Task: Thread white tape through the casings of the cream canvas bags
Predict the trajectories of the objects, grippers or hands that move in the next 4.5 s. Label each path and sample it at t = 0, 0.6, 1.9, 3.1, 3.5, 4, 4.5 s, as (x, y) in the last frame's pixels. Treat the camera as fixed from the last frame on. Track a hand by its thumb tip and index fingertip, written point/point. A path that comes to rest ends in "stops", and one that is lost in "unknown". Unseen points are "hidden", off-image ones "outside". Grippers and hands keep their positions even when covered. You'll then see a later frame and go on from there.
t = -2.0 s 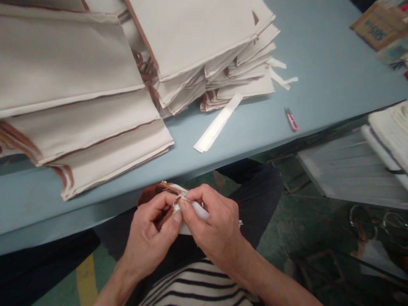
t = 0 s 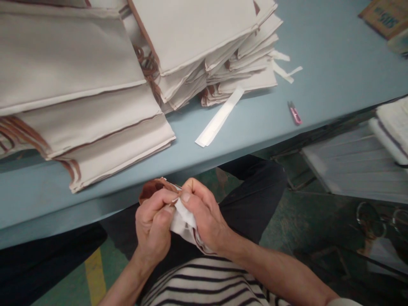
cream canvas bag with brown trim: (180, 221) (212, 246) (199, 249) (199, 234) (198, 233) (205, 241) (213, 238)
white tape strip: (185, 214) (214, 221) (205, 234) (213, 239) (215, 236) (219, 230) (225, 241)
left hand: (171, 205)/(180, 215) (186, 193)/(187, 212) (181, 204)/(185, 205) (180, 216)/(167, 237) (179, 206)/(183, 218) (191, 210)/(196, 219) (195, 208)/(174, 239)
right hand: (177, 194)/(187, 203) (204, 169)/(207, 173) (196, 212)/(203, 215) (202, 210)/(199, 215) (214, 204)/(208, 207) (211, 199)/(203, 206) (212, 216)/(227, 219)

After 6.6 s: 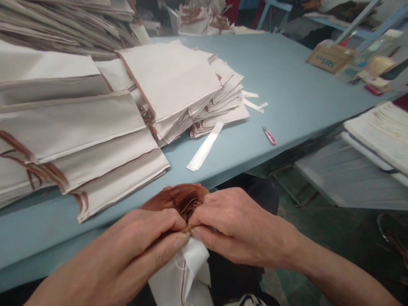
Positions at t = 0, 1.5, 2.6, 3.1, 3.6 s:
cream canvas bag with brown trim: (182, 259) (171, 249) (214, 228) (222, 209) (201, 215)
white tape strip: (196, 255) hidden hidden (224, 182) (200, 205)
right hand: (189, 229)/(198, 235) (175, 275)/(197, 268) (231, 171)/(229, 183) (252, 179)/(264, 197) (219, 212)/(223, 218)

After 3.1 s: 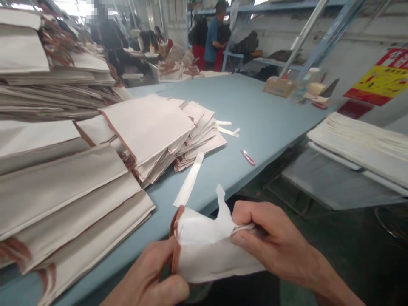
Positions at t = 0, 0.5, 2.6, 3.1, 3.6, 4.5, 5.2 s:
cream canvas bag with brown trim: (214, 253) (193, 266) outside outside outside outside (2, 185)
white tape strip: (207, 225) (188, 255) hidden hidden hidden hidden hidden
bunch of cream canvas bags: (67, 196) (67, 196) (67, 196) (67, 196) (67, 196) (67, 196) (46, 235)
left hand: (187, 271)/(184, 275) (186, 268)/(181, 285) unknown
right hand: (226, 225)/(243, 240) (206, 263)/(214, 268) unknown

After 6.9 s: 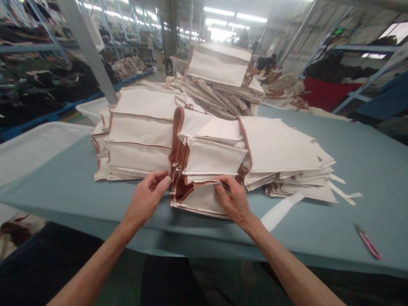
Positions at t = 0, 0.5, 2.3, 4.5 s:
cream canvas bag with brown trim: (207, 127) (209, 132) (198, 119) (198, 119)
cream canvas bag with brown trim: hidden hidden (197, 172) outside
left hand: (171, 175)/(169, 173) (183, 184)/(181, 185) (221, 208)/(216, 198) (215, 178)/(216, 188)
right hand: (217, 183)/(214, 185) (231, 187)/(229, 188) (187, 140)/(187, 139) outside

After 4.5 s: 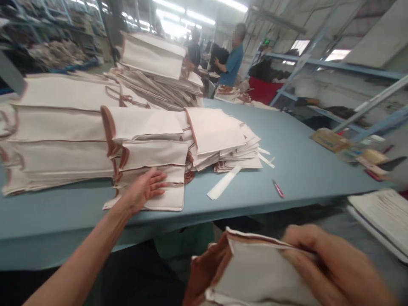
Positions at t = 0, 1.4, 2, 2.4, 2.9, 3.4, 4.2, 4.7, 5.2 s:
cream canvas bag with brown trim: (255, 274) (215, 242) (196, 264) (202, 275) (205, 275) (202, 266) (202, 254) (209, 247) (215, 250)
left hand: (161, 167)/(165, 176) (219, 262)/(218, 280) (188, 284)/(190, 298) (191, 280)/(187, 305) (190, 276)/(180, 305) (182, 260)/(176, 293) (195, 244)/(191, 279) (196, 247)/(195, 265) (202, 231)/(200, 250)
right hand: (274, 252)/(279, 263) (219, 260)/(224, 258) (196, 283)/(199, 286) (193, 294)/(195, 303) (196, 293)/(199, 296) (196, 279)/(203, 282) (207, 256)/(202, 269) (212, 242)/(203, 254) (221, 202)/(224, 201)

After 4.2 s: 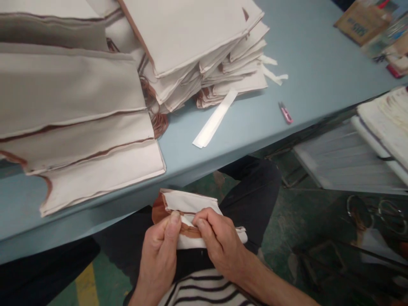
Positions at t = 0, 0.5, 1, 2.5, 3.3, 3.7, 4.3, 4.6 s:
cream canvas bag with brown trim: (193, 218) (199, 208) (208, 207) (214, 180) (211, 184) (214, 185) (216, 184) (212, 187)
white tape strip: (215, 119) (215, 119) (215, 119) (220, 124) (221, 123) (223, 123) (224, 124) (220, 126)
left hand: (180, 213)/(185, 243) (184, 213)/(187, 228) (188, 193)/(190, 211) (201, 150)/(201, 151) (210, 144)/(205, 155) (208, 139)/(204, 152) (201, 144)/(200, 153) (196, 148)/(194, 156)
right hand: (199, 219)/(195, 233) (201, 210)/(192, 220) (208, 150)/(211, 148) (208, 136)/(213, 147) (207, 139)/(206, 144) (206, 145)/(204, 146) (211, 133)/(211, 141) (234, 113)/(230, 126)

